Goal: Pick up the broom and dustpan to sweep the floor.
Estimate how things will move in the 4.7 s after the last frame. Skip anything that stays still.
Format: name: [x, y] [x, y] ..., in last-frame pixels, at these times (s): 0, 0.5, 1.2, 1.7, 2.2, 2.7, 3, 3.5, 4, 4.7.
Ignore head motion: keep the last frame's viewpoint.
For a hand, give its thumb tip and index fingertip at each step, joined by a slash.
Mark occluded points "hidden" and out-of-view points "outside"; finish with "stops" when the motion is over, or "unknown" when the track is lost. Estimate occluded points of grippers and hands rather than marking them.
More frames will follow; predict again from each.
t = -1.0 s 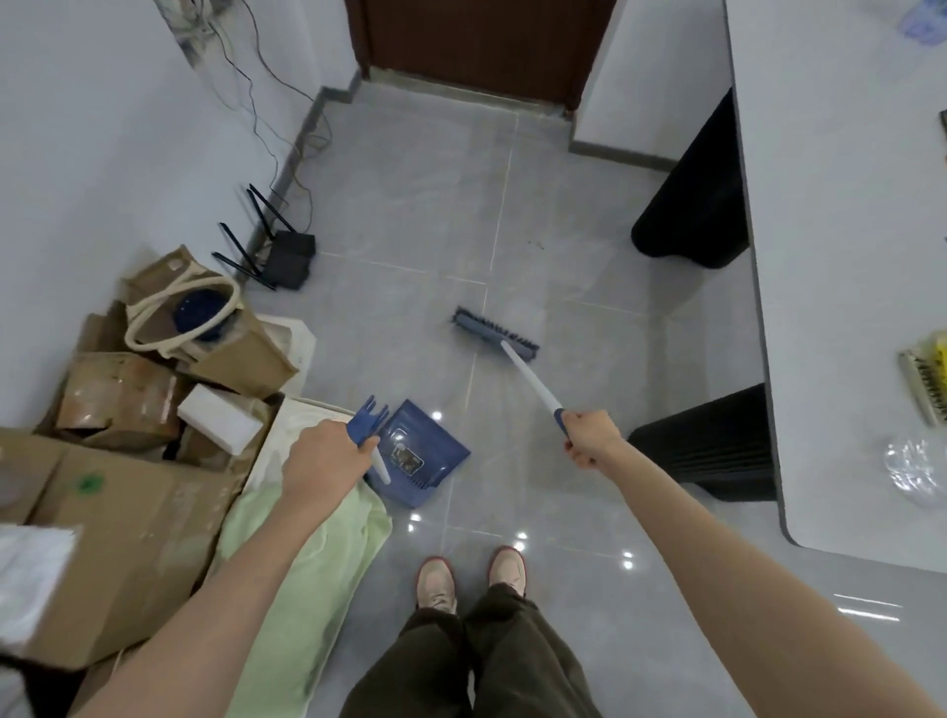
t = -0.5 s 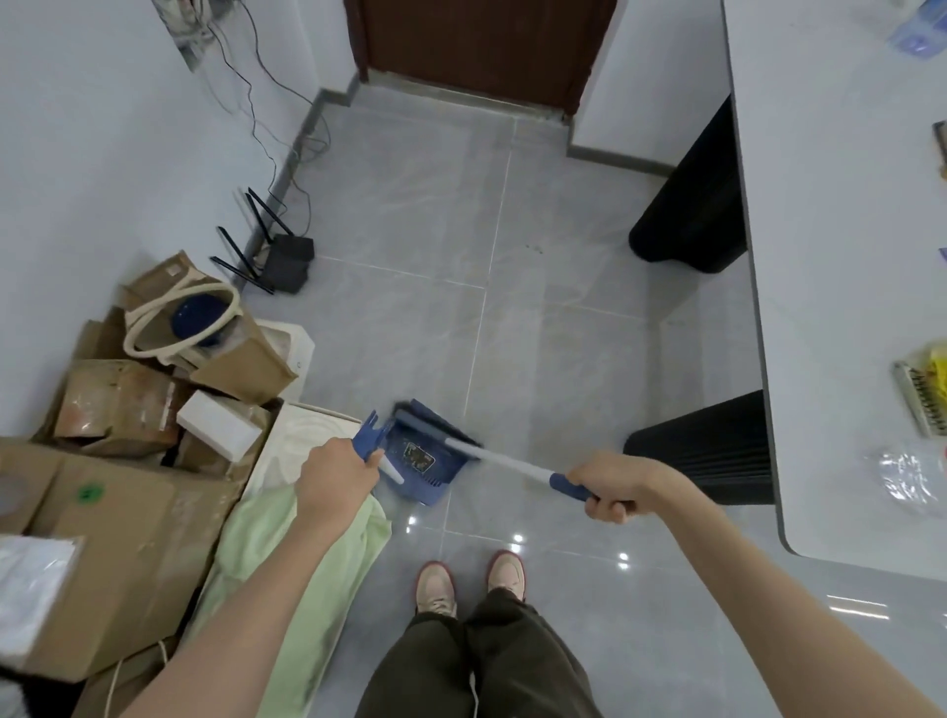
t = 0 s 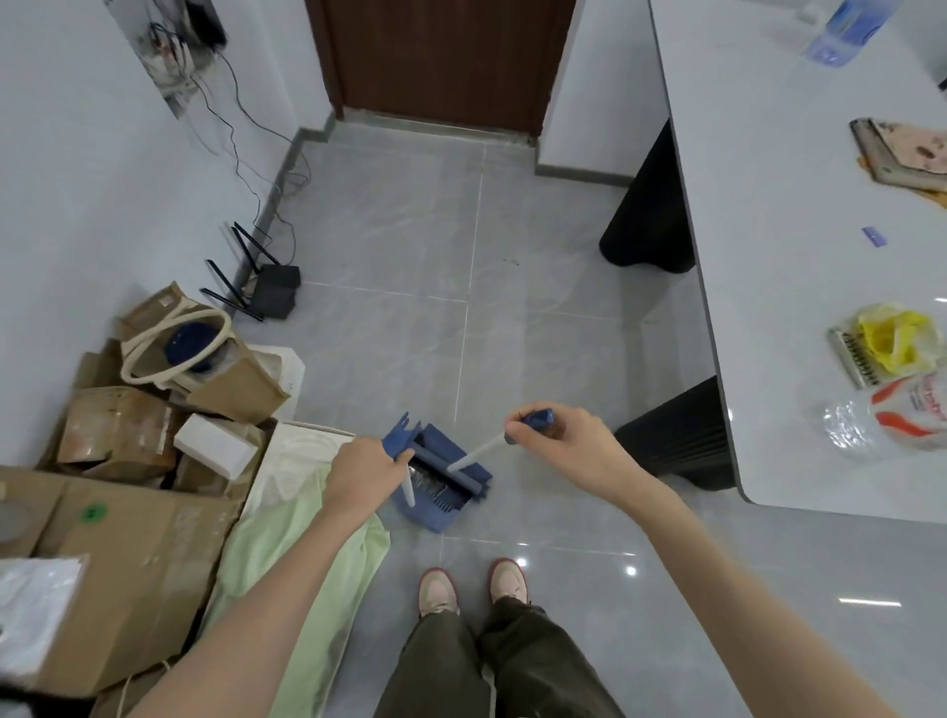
blue broom with white handle: [471, 459] [628, 569] outside outside outside outside outside outside outside hidden
blue long-handled dustpan: [432, 481] [540, 563] outside outside outside outside outside outside outside outside
left hand: [405, 447]/[384, 466] [533, 527]/[497, 530] outside/[847, 704] outside outside outside outside outside outside outside
right hand: [509, 427]/[506, 433] [651, 466]/[672, 530] outside outside outside outside outside outside outside unknown

